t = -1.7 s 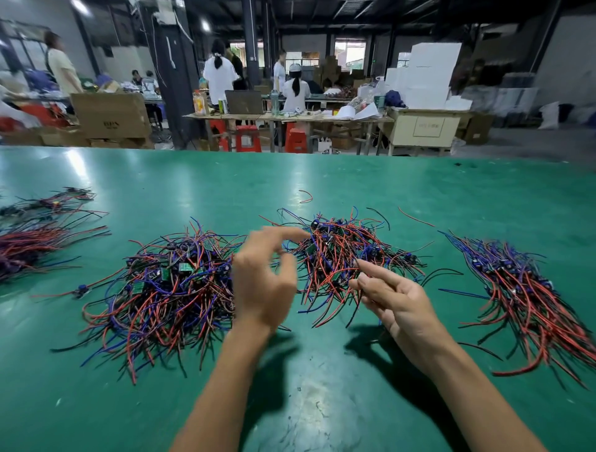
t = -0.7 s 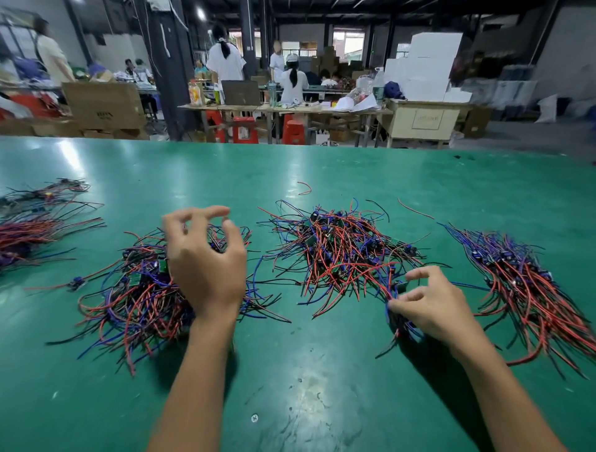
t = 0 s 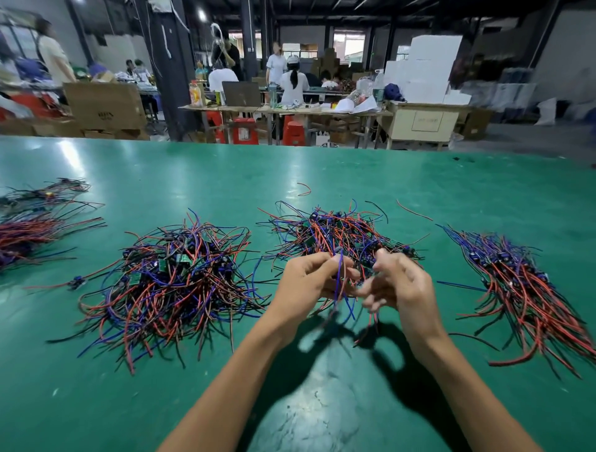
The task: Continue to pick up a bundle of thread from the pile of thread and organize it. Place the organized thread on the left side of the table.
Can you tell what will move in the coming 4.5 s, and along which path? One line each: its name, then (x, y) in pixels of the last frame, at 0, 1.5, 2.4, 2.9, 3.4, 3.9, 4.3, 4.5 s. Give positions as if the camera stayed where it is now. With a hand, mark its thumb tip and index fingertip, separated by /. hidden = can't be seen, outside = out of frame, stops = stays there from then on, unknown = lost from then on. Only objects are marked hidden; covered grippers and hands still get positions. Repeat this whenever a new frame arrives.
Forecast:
small circuit board with red and blue wires: (345, 287) (167, 248) hidden hidden hidden hidden hidden hidden
small circuit board with red and blue wires: hidden hidden (388, 295) (354, 288) (368, 271) (393, 261) (418, 267) (400, 270)
small circuit board with red and blue wires: hidden hidden hidden hidden (363, 334) (341, 321) (322, 305) (317, 309)
left hand: (341, 258)/(354, 267) (175, 240)/(167, 245) (338, 284)/(342, 276) (351, 268)/(368, 277) (374, 296)/(378, 310) (340, 282)/(349, 298) (327, 267)/(316, 302) (326, 263)/(320, 271)
right hand: (375, 251)/(372, 268) (344, 292)/(375, 285) (398, 304)/(402, 281) (352, 287)/(378, 261) (369, 257)/(363, 274) (392, 253)/(382, 252) (410, 255)/(411, 257) (389, 256)/(390, 261)

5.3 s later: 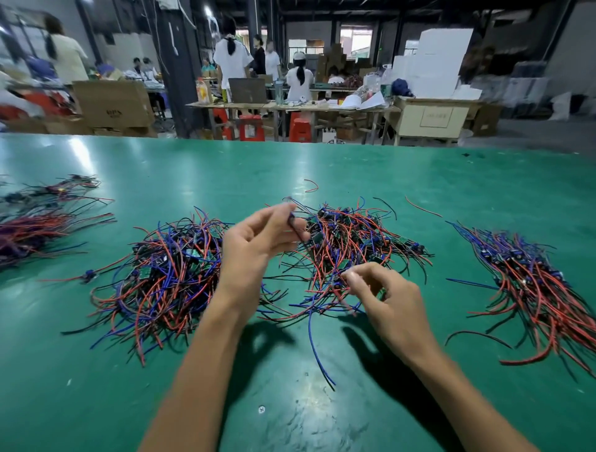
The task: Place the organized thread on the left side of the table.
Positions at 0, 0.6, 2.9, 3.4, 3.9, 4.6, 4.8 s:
small circuit board with red and blue wires: (315, 308) (322, 314) (225, 236) hidden hidden hidden hidden
small circuit board with red and blue wires: hidden hidden hidden (342, 289) (346, 288) (347, 283) (352, 279)
left hand: (290, 208)/(299, 212) (305, 253)/(305, 254) (336, 305)/(335, 294) (331, 292)/(335, 287) (339, 293)/(343, 287) (327, 274)/(334, 263) (339, 285)/(344, 279)
right hand: (348, 276)/(346, 282) (332, 311)/(340, 310) (226, 221)/(235, 224) (352, 272)/(364, 262) (381, 253)/(375, 249) (374, 256)/(354, 284) (375, 252)/(356, 256)

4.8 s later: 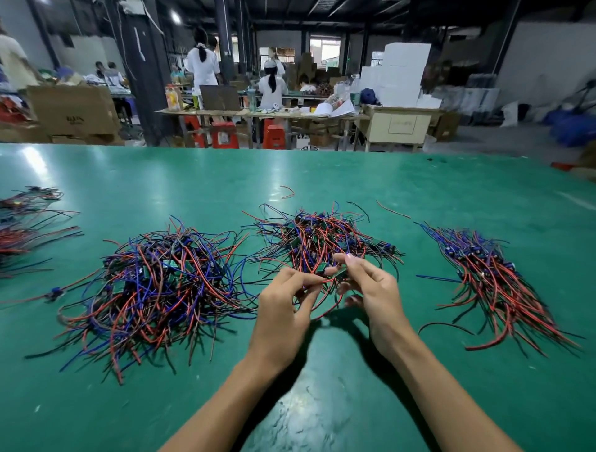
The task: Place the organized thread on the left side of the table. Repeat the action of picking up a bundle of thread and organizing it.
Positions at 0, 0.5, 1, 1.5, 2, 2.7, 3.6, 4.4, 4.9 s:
small circuit board with red and blue wires: (331, 281) (252, 256) (176, 249) hidden hidden hidden hidden hidden hidden
small circuit board with red and blue wires: hidden hidden hidden (331, 290) (321, 297) (314, 308) (344, 274) (337, 280) (326, 279)
left hand: (318, 288)/(322, 281) (256, 240)/(255, 232) (204, 248)/(209, 234) (308, 298)/(315, 291) (312, 276)/(324, 299) (316, 302)/(322, 304) (316, 279)/(317, 287) (316, 279)/(333, 286) (326, 291)/(332, 286)
right hand: (350, 254)/(333, 259) (344, 261)/(344, 250) (326, 301)/(325, 289) (357, 294)/(349, 272) (325, 307)/(319, 294) (313, 295)/(315, 314) (355, 266)/(342, 257) (339, 269)/(331, 264) (330, 276)/(328, 266)

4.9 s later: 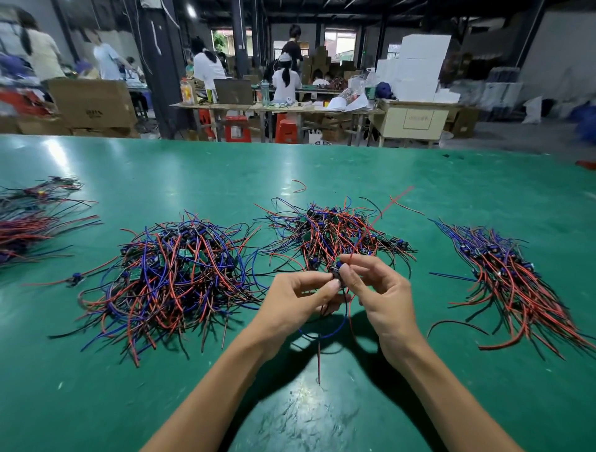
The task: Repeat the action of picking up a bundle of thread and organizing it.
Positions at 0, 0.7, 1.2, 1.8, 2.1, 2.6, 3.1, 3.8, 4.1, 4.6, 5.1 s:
small circuit board with red and blue wires: (338, 272) (254, 203) (180, 228) hidden hidden hidden hidden hidden hidden hidden hidden
small circuit board with red and blue wires: hidden hidden (349, 269) (354, 282) (342, 283) (344, 290) (369, 264) (216, 188) (168, 225) hidden hidden
left hand: (337, 284)/(343, 279) (248, 213)/(252, 228) (186, 229)/(163, 232) (327, 297)/(321, 289) (330, 272)/(339, 280) (335, 262)/(346, 288) (350, 271)/(336, 301) (176, 176)/(190, 202) (176, 224)/(157, 227) (317, 266)/(297, 257) (349, 280)/(352, 285)
right hand: (342, 269)/(340, 259) (324, 285)/(351, 273) (339, 298)/(354, 265) (369, 296)/(366, 279) (345, 287)/(360, 267) (360, 255)/(339, 283) (380, 253)/(369, 257) (368, 259)/(380, 216) (351, 288)/(357, 269) (358, 280)/(357, 285) (350, 268)/(353, 255)

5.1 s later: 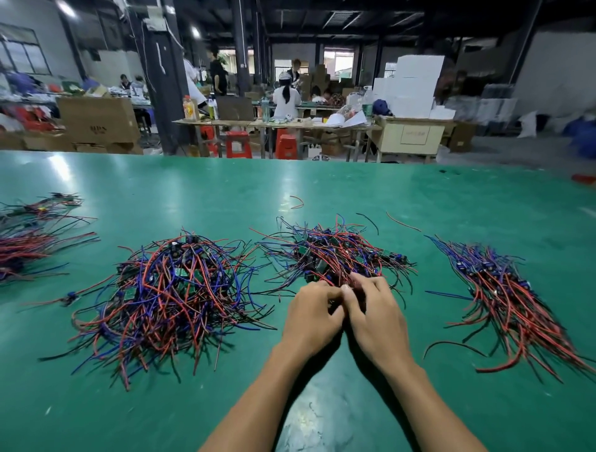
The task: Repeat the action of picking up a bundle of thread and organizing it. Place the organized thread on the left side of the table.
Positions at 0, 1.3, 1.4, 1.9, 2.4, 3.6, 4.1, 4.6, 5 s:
small circuit board with red and blue wires: (345, 289) (368, 288) (389, 294) (357, 291) (180, 257) hidden hidden hidden hidden
small circuit board with red and blue wires: hidden hidden hidden hidden hidden (313, 281) (344, 299) (342, 310) (340, 313)
left hand: (344, 300)/(347, 305) (324, 281)/(333, 285) (309, 274)/(322, 295) (350, 286)/(356, 284) (190, 258)/(165, 243) (318, 277)/(325, 256) (334, 299)/(336, 292) (342, 295)/(349, 295) (349, 294)/(354, 298)
right hand: (345, 287)/(349, 274) (375, 290)/(366, 256) (392, 292)/(378, 251) (343, 295)/(366, 268) (317, 304)/(331, 301) (375, 270)/(320, 293) (352, 281)/(350, 275) (357, 278)/(345, 282) (355, 282)/(342, 285)

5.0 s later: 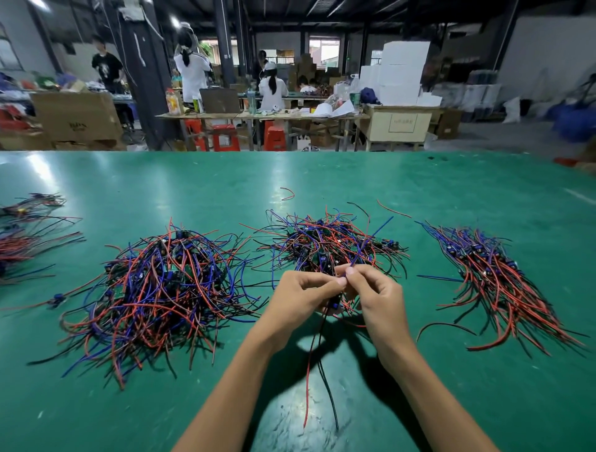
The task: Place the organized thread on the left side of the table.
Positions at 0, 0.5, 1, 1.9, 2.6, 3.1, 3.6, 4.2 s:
small circuit board with red and blue wires: (334, 300) (334, 319) (303, 257) (357, 290) (340, 313) (341, 299) (328, 275) (336, 270)
left hand: (343, 281)/(348, 285) (347, 305)/(349, 312) (299, 240)/(310, 241) (329, 256)/(342, 266) (352, 305)/(349, 317) (336, 280)/(355, 299) (297, 283)/(321, 273) (311, 266)/(313, 270)
right hand: (348, 269)/(336, 273) (365, 269)/(352, 264) (314, 288)/(326, 271) (363, 260)/(352, 253) (360, 269)/(342, 271) (407, 255)/(392, 252) (356, 270)/(350, 265) (358, 270)/(357, 262)

